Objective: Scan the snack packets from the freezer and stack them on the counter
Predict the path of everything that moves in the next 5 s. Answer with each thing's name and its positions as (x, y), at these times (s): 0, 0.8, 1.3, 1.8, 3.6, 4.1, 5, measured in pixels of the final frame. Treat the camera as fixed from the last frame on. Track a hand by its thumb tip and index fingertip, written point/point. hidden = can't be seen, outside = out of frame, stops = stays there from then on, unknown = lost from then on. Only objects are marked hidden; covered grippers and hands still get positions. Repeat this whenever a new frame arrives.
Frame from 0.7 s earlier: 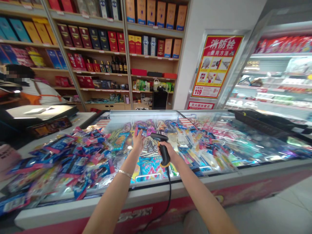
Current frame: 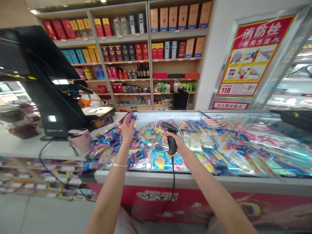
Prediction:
black and yellow barcode scanner: (171, 136) (150, 142) (165, 139) (235, 146) (196, 136) (190, 139) (180, 137)
blue and pink snack packet: (130, 118) (119, 134) hidden hidden hidden hidden hidden
clear packet with yellow snack: hidden hidden hidden hidden (170, 125) (164, 128) (130, 129)
left hand: (133, 119)/(132, 114) (123, 139)/(127, 135) (127, 136)/(128, 131) (194, 133)/(195, 127) (174, 131)/(171, 126) (169, 134)/(171, 128) (137, 131)/(140, 124)
right hand: (167, 133)/(167, 135) (147, 139)/(148, 142) (164, 133)/(162, 137) (234, 139)/(230, 141) (193, 131)/(193, 134) (188, 134)/(188, 136) (178, 132)/(177, 134)

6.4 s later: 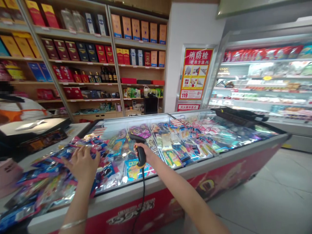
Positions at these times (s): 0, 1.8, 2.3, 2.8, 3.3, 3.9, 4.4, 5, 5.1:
black and yellow barcode scanner: (140, 148) (193, 140) (163, 142) (164, 142) (164, 143) (136, 141) (123, 150) stops
clear packet with yellow snack: hidden hidden (140, 133) (139, 133) (139, 133) (75, 144) (84, 139) stops
right hand: (135, 143)/(135, 146) (189, 135)/(189, 138) (159, 139)/(158, 141) (159, 140)/(158, 142) (160, 140)/(159, 141) (132, 137)/(131, 141) (119, 147)/(118, 148) stops

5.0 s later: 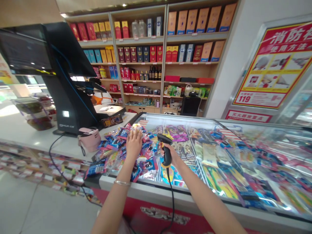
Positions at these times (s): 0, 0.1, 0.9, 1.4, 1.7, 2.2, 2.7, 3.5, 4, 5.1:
black and yellow barcode scanner: (166, 148) (166, 149) (248, 145) (272, 163) (271, 163) (273, 165) (224, 148) (196, 153) stops
clear packet with yellow snack: (136, 127) (136, 128) (139, 137) stops
blue and pink snack packet: hidden hidden hidden (220, 134) (219, 135) (222, 142) (184, 139) (171, 137) (166, 136) (168, 135)
left hand: (141, 138)/(142, 131) (142, 138)/(142, 131) (195, 131)/(192, 121) (225, 142)/(224, 135) (227, 145)/(218, 135) (228, 150)/(221, 137) (186, 139)/(186, 134) (169, 132)/(176, 132) (164, 129)/(168, 131) (166, 128)/(170, 131)
right hand: (163, 144)/(161, 144) (162, 144)/(161, 144) (245, 139)/(241, 139) (270, 158)/(267, 158) (270, 157)/(266, 158) (267, 156)/(265, 158) (220, 141)/(216, 143) (193, 147)/(188, 148) stops

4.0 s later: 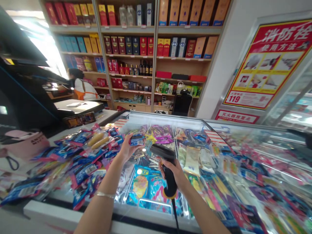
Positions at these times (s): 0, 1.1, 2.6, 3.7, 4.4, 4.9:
black and yellow barcode scanner: (167, 168) (168, 167) (150, 158) (130, 162) (129, 163) (144, 155)
blue and pink snack packet: (137, 140) (139, 140) (114, 134) (107, 131) (107, 132) hidden
left hand: (134, 133)/(140, 135) (135, 131)/(142, 134) (119, 132)/(114, 127) (108, 130)/(107, 127) (108, 131)/(106, 128) (110, 125)/(109, 125)
right hand: (163, 159)/(157, 158) (161, 159)/(157, 160) (148, 152)/(146, 153) (128, 153)/(125, 157) (124, 157)/(123, 157) (138, 149)/(138, 148)

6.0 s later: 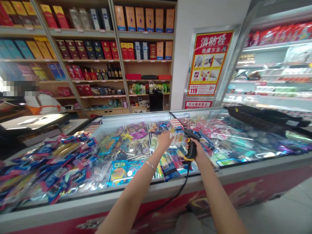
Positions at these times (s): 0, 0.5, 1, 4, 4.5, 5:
black and yellow barcode scanner: (191, 144) (190, 145) (183, 142) (132, 146) (132, 146) (132, 143)
clear packet with yellow snack: (173, 131) (171, 134) (158, 138) (119, 138) (117, 135) (112, 133)
left hand: (173, 136)/(170, 134) (176, 142)/(173, 142) (158, 133)/(158, 133) (124, 141)/(124, 137) (124, 140)/(123, 135) (115, 137)/(117, 132)
right hand: (189, 138)/(188, 140) (188, 140)/(187, 140) (179, 137)/(179, 136) (129, 140)/(128, 142) stops

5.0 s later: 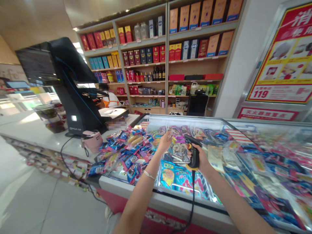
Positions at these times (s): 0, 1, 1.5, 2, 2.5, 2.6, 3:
black and yellow barcode scanner: (194, 150) (158, 152) (158, 152) (168, 147) (244, 161) (274, 170) (306, 186)
clear packet with yellow snack: (169, 133) (134, 133) (133, 137) (136, 136) hidden hidden hidden
left hand: (172, 139)/(174, 134) (138, 139)/(139, 133) (135, 139)/(134, 136) (135, 139)/(136, 138) (176, 134)/(173, 123) (194, 137)/(191, 124) (227, 144)/(225, 132)
right hand: (191, 144)/(190, 146) (156, 146)/(153, 147) (157, 147)/(155, 147) (168, 141)/(166, 143) (241, 150)/(236, 153) (267, 157)/(264, 160) (302, 174)/(297, 174)

